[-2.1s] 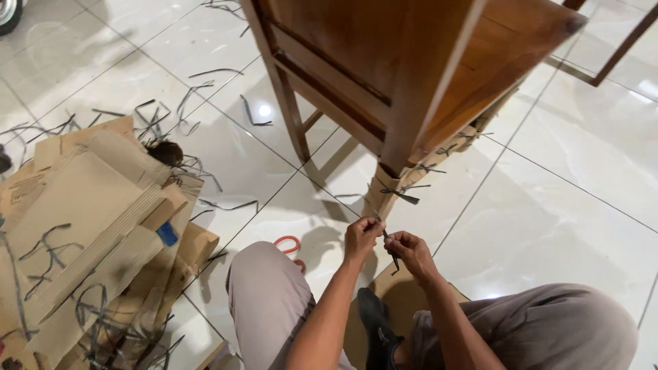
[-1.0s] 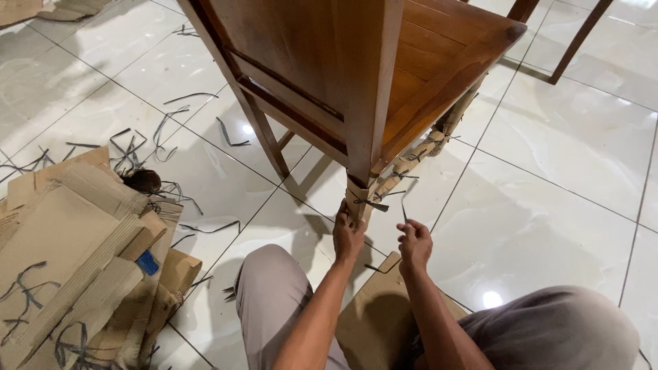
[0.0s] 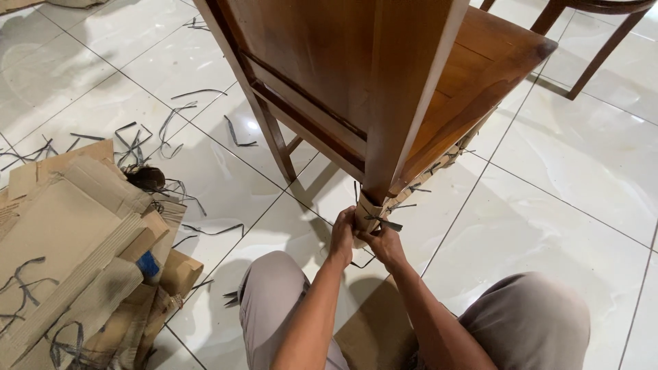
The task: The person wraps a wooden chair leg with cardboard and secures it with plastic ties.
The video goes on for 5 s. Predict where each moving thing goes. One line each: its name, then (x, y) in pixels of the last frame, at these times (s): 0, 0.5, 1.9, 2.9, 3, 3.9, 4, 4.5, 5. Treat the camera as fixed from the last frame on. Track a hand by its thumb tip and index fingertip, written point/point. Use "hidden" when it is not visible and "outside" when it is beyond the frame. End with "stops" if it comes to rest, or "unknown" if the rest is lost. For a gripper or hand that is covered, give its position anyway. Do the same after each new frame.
left hand: (352, 208)/(356, 206) (351, 206)/(357, 205) (345, 229)/(350, 229) (365, 235)/(363, 234) (364, 236)/(362, 236) (365, 247)/(367, 246) (363, 248)/(366, 246) (363, 250)/(367, 246) (360, 247)/(361, 245)
right hand: (357, 234)/(367, 226) (358, 233)/(367, 220) (358, 234)/(381, 226) (373, 250)/(371, 245) (373, 252)/(370, 246) (375, 242)/(372, 243) (369, 241)/(368, 240) stops

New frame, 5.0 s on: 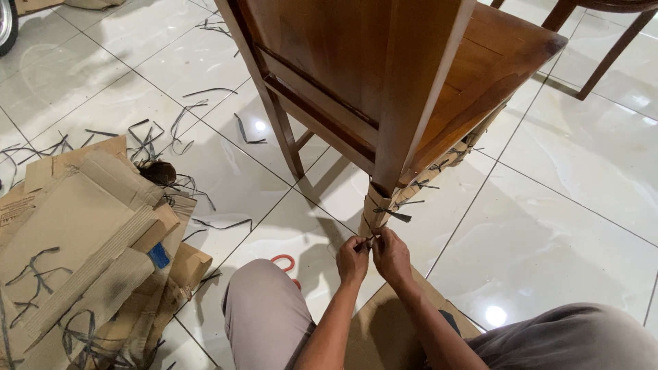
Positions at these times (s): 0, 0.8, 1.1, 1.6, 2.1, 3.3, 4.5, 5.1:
left hand: (366, 244)/(367, 242) (357, 229)/(367, 235) (368, 232)/(370, 232) (369, 238)/(367, 237) (367, 238)/(365, 238) (355, 227)/(357, 226) (358, 232)/(359, 236) (356, 224)/(360, 228)
right hand: (375, 240)/(375, 235) (375, 242)/(373, 244) (374, 243)/(372, 245) (375, 244)/(374, 239) (374, 248)/(370, 242) (377, 246)/(375, 247) stops

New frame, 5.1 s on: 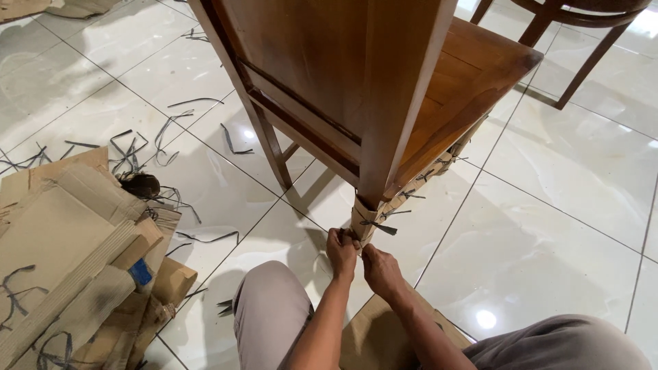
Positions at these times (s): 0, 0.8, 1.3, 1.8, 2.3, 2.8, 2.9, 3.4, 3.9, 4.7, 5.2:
left hand: (345, 231)/(349, 235) (348, 241)/(353, 243) (354, 249)/(356, 252) (350, 254)/(353, 255) (351, 253)/(354, 257) (344, 244)/(348, 246) (346, 243)/(347, 245) (355, 250)/(353, 247) (352, 246)/(355, 243) (354, 256)/(356, 244) (356, 248)/(361, 248)
right hand: (365, 255)/(365, 259) (364, 267)/(360, 258) (358, 272)/(355, 263) (357, 250)/(358, 251) (359, 249)/(357, 253) (364, 254)/(362, 249) (365, 255)/(361, 249) (365, 260)/(357, 253) (361, 257)/(356, 256) stops

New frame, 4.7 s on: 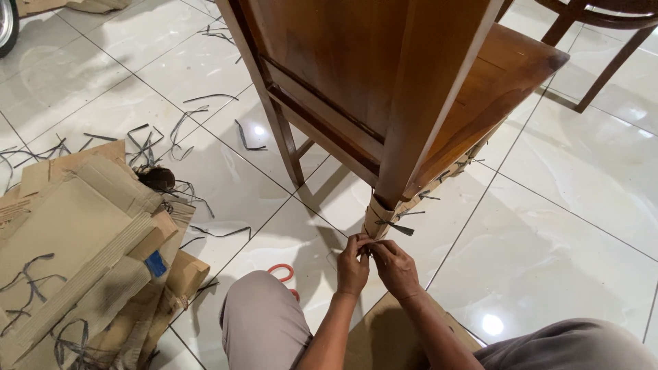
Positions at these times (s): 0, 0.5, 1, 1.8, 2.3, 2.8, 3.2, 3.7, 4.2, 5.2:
left hand: (367, 250)/(369, 238) (368, 243)/(373, 243) (368, 241)/(369, 242) (363, 243)/(364, 243) (364, 246)/(366, 243) (363, 246)/(367, 243) (363, 244)/(367, 244) (364, 234)/(366, 233) (363, 231)/(364, 232) (373, 236)/(374, 237)

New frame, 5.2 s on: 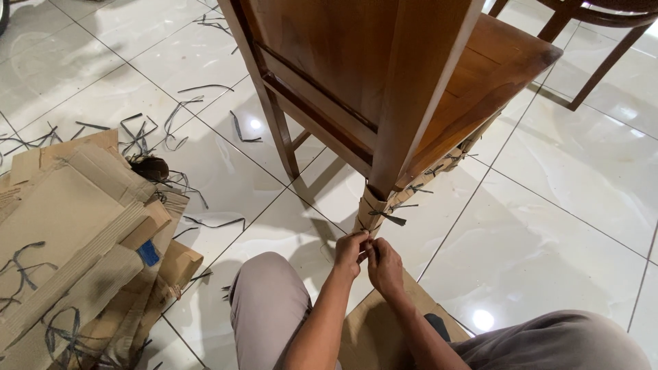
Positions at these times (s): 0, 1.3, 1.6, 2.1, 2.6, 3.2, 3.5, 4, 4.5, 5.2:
black plastic tie: (198, 192) (198, 192) (198, 192) (198, 192) (198, 192) (198, 192) (198, 192) (198, 192) (214, 200) (262, 242)
black plastic tie with hooked end: (216, 226) (216, 226) (216, 226) (216, 226) (216, 226) (216, 226) (216, 226) (213, 206) (226, 217) (224, 232)
left hand: (368, 233)/(368, 234) (317, 247)/(321, 247) (291, 256)/(296, 261) (290, 262)/(295, 262) (290, 261)/(294, 260) (278, 246)/(273, 241) (266, 241)/(259, 235) (277, 252)/(259, 239) (260, 245)/(261, 239) (272, 226)/(277, 219)
right hand: (367, 246)/(370, 252) (329, 263)/(333, 271) (307, 276)/(311, 279) (305, 287)/(303, 284) (303, 288)/(305, 282) (288, 257)/(292, 246) (270, 234)/(271, 225) (229, 214)/(233, 203) (262, 230)/(263, 225) (315, 279)/(314, 276)

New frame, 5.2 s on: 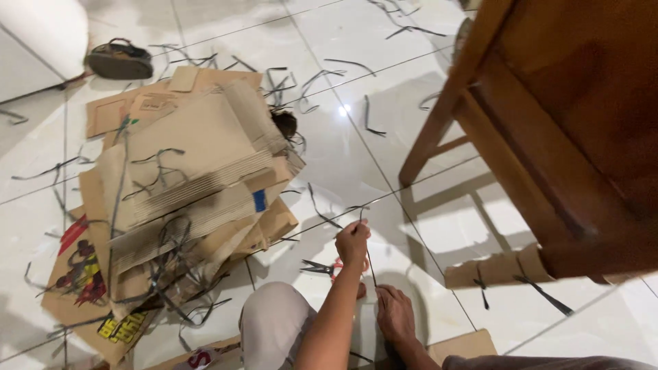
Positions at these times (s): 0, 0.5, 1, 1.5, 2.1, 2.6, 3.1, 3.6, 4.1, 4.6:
black plastic tie: (368, 252) (435, 269) (444, 292) (457, 308) (475, 321) (460, 313) (436, 257) (453, 292) (455, 303) (456, 310)
left hand: (362, 228)/(367, 223) (422, 256)/(421, 257) (438, 305)/(439, 312) (448, 316)/(437, 326) (426, 276)/(427, 273) (455, 252)/(462, 257) (439, 256)/(441, 265) (427, 284)/(426, 286) (427, 280)/(425, 280) (439, 296)/(439, 298)
right hand: (378, 297)/(376, 292) (432, 289)/(440, 281) (451, 301)/(436, 305) (452, 315)/(444, 318) (508, 317)/(508, 323) (461, 283)/(459, 283) (448, 278)/(444, 282) (459, 299)/(454, 295) (446, 324)/(443, 315) (437, 332)/(430, 313)

